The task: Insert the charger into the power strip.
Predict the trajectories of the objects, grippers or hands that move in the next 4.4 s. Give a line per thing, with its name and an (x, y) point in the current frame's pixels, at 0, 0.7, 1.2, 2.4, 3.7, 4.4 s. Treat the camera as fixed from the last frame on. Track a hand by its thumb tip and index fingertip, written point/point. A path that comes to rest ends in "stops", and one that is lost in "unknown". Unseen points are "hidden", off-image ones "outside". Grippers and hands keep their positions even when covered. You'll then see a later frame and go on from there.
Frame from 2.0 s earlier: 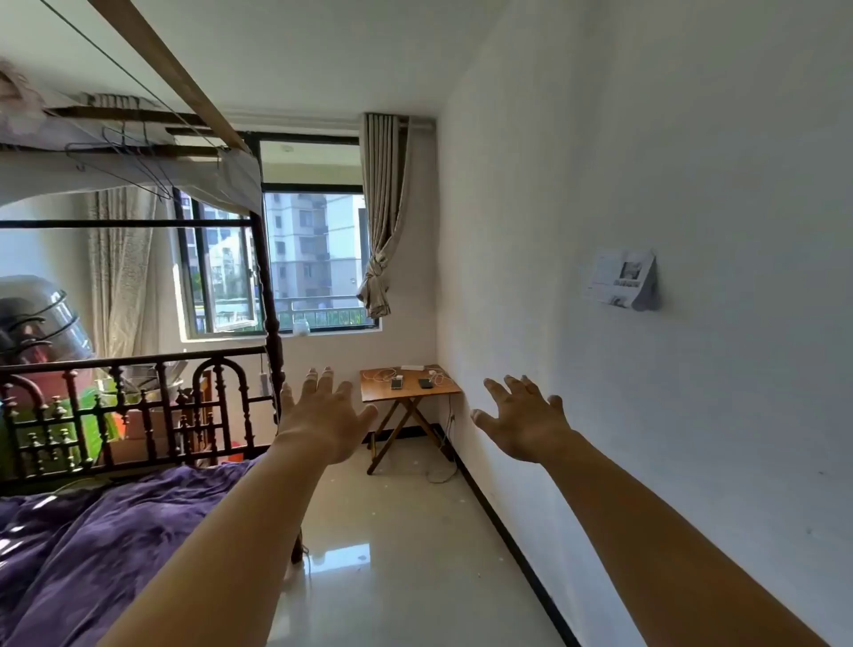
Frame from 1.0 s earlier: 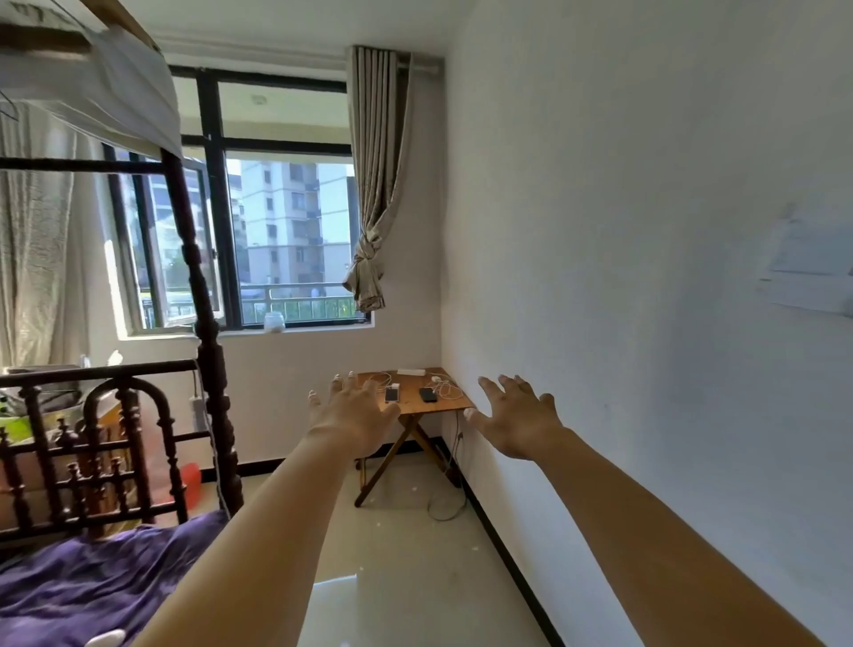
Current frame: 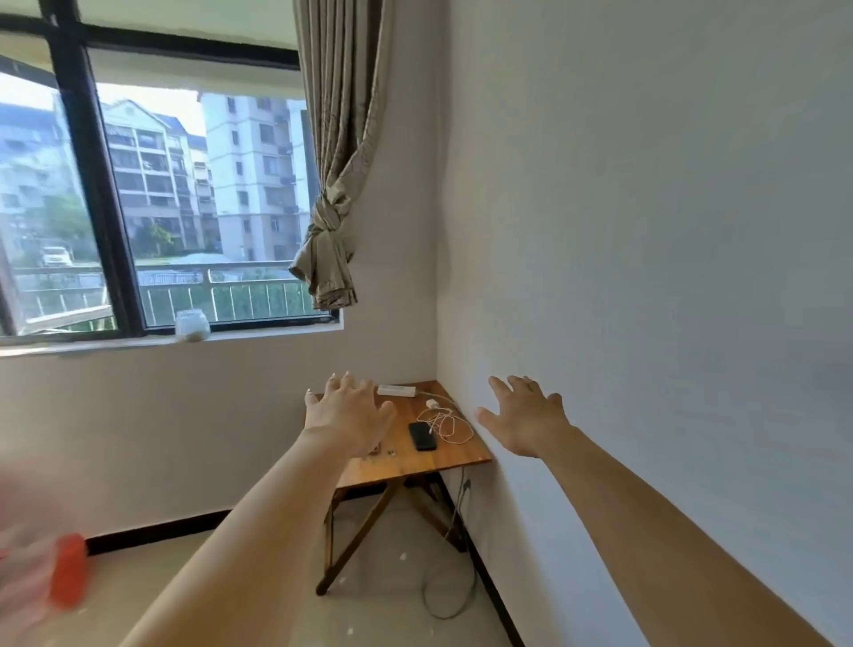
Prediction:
small white charger: (432, 404) (432, 404) (432, 404) (430, 403) (404, 381) (403, 382)
white charging cable: (448, 426) (448, 426) (448, 426) (441, 433) (425, 401) (425, 399)
left hand: (389, 398)/(370, 377) (405, 328)/(397, 322) (415, 326)/(408, 324) (405, 402)/(400, 397) (398, 389)/(394, 382) (397, 389)/(393, 381)
right hand: (477, 402)/(491, 371) (443, 332)/(453, 320) (444, 333)/(451, 326) (425, 403)/(434, 399) (403, 376)/(408, 383) (400, 377)/(407, 383)

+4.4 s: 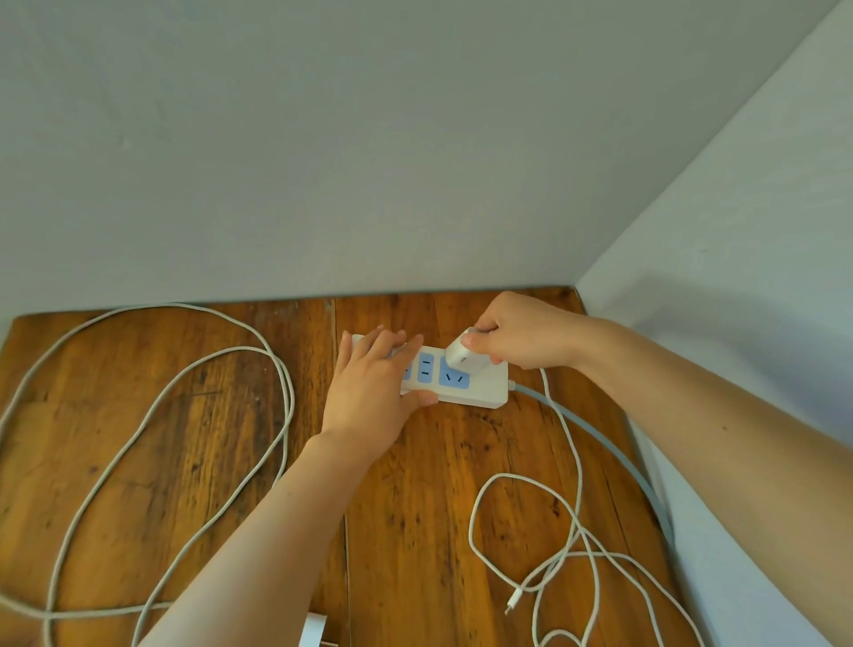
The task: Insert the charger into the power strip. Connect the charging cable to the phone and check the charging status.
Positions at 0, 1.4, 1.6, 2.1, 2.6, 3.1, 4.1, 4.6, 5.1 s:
white charging cable: (566, 547) (591, 619) (591, 619) (594, 625) outside outside outside outside outside
left hand: (433, 381)/(420, 318) (445, 507)/(440, 455) (520, 612)/(507, 564) (527, 589)/(531, 551) outside outside outside outside outside
right hand: (458, 336)/(482, 358) (564, 417)/(564, 376) (627, 562)/(613, 533) (609, 591)/(614, 603) outside outside outside outside outside

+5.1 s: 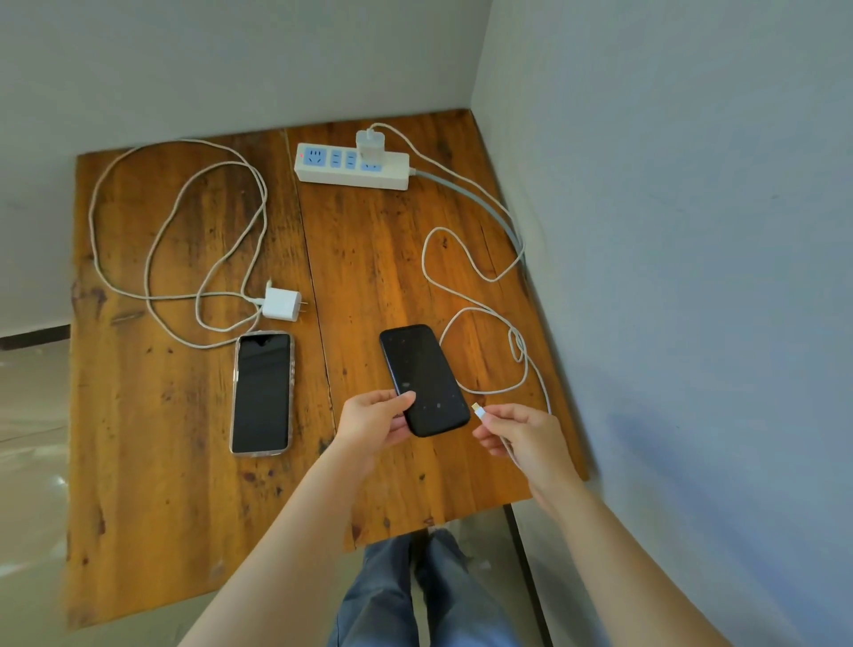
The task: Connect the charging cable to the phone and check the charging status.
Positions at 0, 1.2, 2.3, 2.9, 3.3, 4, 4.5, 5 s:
white charging cable: (507, 327) (506, 325) (508, 329) (513, 339) (512, 344) (515, 341) (513, 337) (512, 335)
phone in black case: (424, 380) (426, 371) (426, 370) (436, 348) (440, 345) (444, 341) stops
left hand: (412, 395)/(406, 396) (417, 390)/(411, 394) (418, 393)/(421, 393) (408, 402)/(427, 376) (410, 399)/(425, 376) (414, 394)/(426, 369) (416, 389)/(428, 362) (414, 388)/(425, 360)
right hand: (486, 413)/(476, 412) (464, 408)/(458, 412) (477, 395)/(471, 409) (490, 392)/(465, 382) (490, 396)/(468, 384) (493, 389)/(473, 376) stops

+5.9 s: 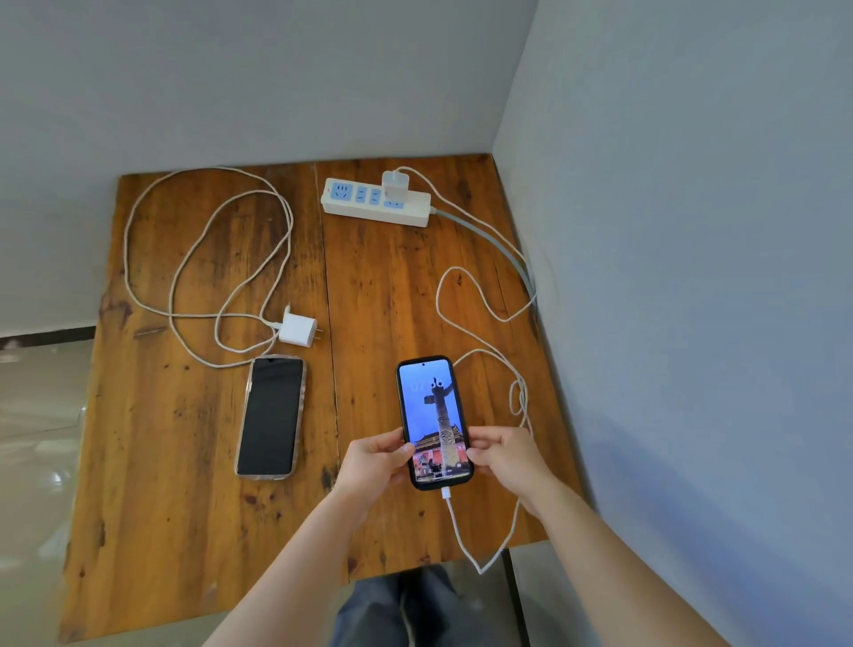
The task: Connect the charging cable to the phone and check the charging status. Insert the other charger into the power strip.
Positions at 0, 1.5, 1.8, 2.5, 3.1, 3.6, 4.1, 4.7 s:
white charging cable: (510, 371) (483, 351) stops
large white charger: (297, 330) (297, 330) (299, 325) (327, 200) (345, 161) (340, 170) (336, 177) (340, 180)
long white charging cable: (213, 267) (213, 267) (205, 260) (174, 220) (181, 209) (186, 201) (185, 203) (174, 235)
left hand: (412, 442)/(410, 428) (246, 347)/(249, 332) (254, 334)/(262, 337) (297, 217)/(286, 172) (292, 212)/(301, 209) (329, 195)/(329, 177) (334, 204)/(334, 192) (294, 232)/(292, 203)
right hand: (470, 451)/(464, 427) (294, 335)/(305, 304) (290, 332)/(300, 306) (312, 216)/(315, 183) (341, 162)/(340, 145) (337, 174)/(334, 151) (333, 175)/(332, 161) (330, 186)/(333, 139)

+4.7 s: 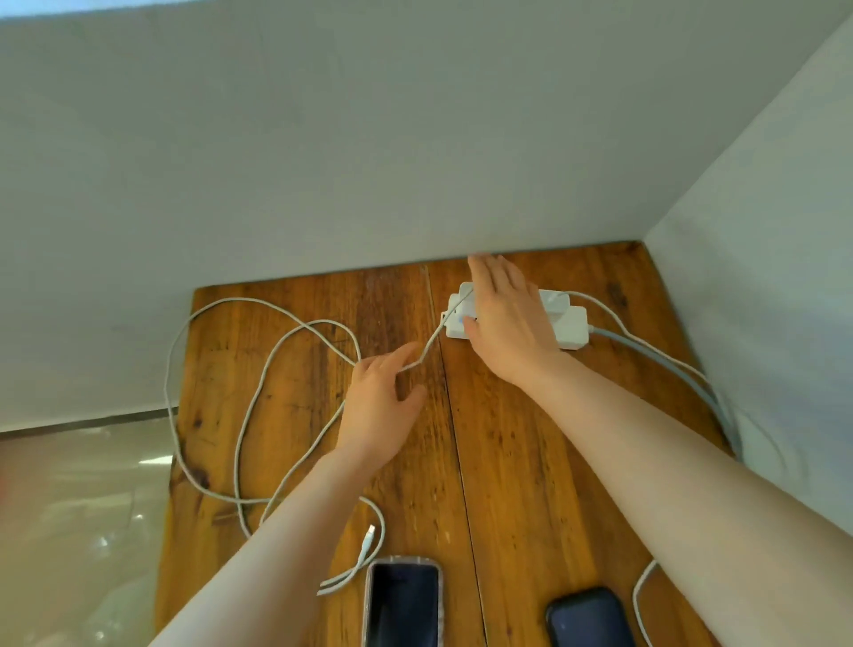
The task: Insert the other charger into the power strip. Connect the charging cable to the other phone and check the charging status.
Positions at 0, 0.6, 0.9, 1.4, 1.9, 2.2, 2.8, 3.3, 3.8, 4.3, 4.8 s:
long white charging cable: (269, 400) (275, 456) (249, 469) (180, 610) outside outside outside outside outside outside outside
phone in clear case: (403, 604) (403, 604) (403, 604) (403, 604) (403, 604) (406, 614) (429, 624) (420, 612) (418, 619) (415, 622) (423, 630)
left hand: (420, 382)/(414, 337) (305, 606)/(313, 578) (277, 605)/(292, 590) outside outside outside outside outside outside outside outside
right hand: (467, 316)/(473, 255) (355, 552)/(376, 545) (346, 524)/(350, 541) (446, 581)/(436, 558) outside outside outside outside outside outside outside

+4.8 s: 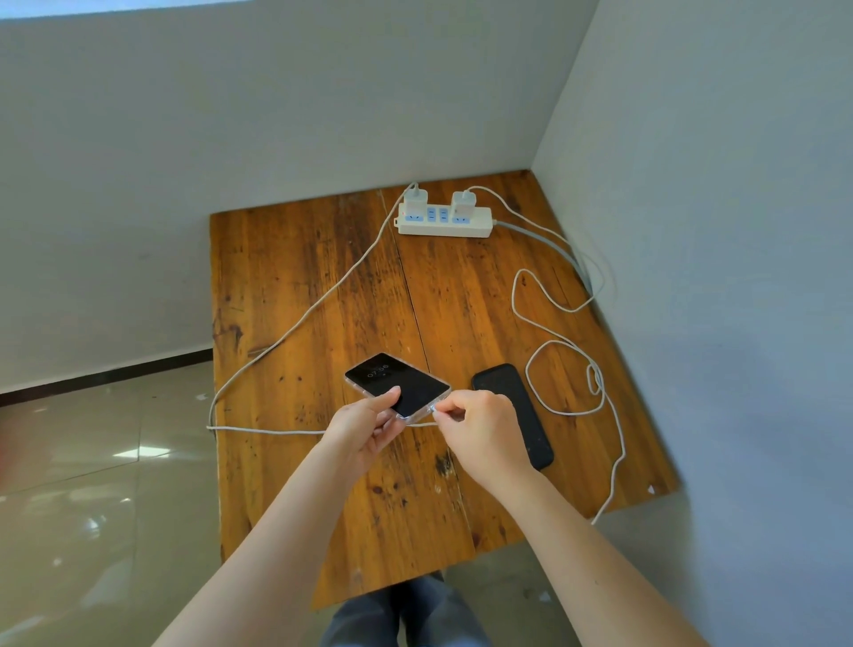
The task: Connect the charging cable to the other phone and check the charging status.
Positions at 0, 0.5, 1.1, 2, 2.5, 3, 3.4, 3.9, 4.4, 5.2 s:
phone in clear case: (397, 386) (414, 388) (420, 392) (419, 390) (419, 386) (419, 383) (418, 383) (416, 383) (415, 384) (405, 386)
left hand: (403, 395)/(398, 404) (404, 403)/(408, 399) (393, 411)/(409, 391) (393, 412)/(403, 391) (393, 405)/(400, 386) (391, 403)/(399, 382) (390, 404)/(400, 382) (389, 404)/(397, 383) (388, 406)/(396, 384) (382, 402)/(387, 390)
right hand: (436, 406)/(432, 396) (458, 404)/(445, 396) (454, 422)/(445, 404) (451, 417)/(449, 402) (450, 414)/(449, 399) (449, 412)/(448, 398) (447, 414)/(444, 397) (449, 416)/(445, 399) (449, 418)/(444, 399) (437, 419)/(435, 400)

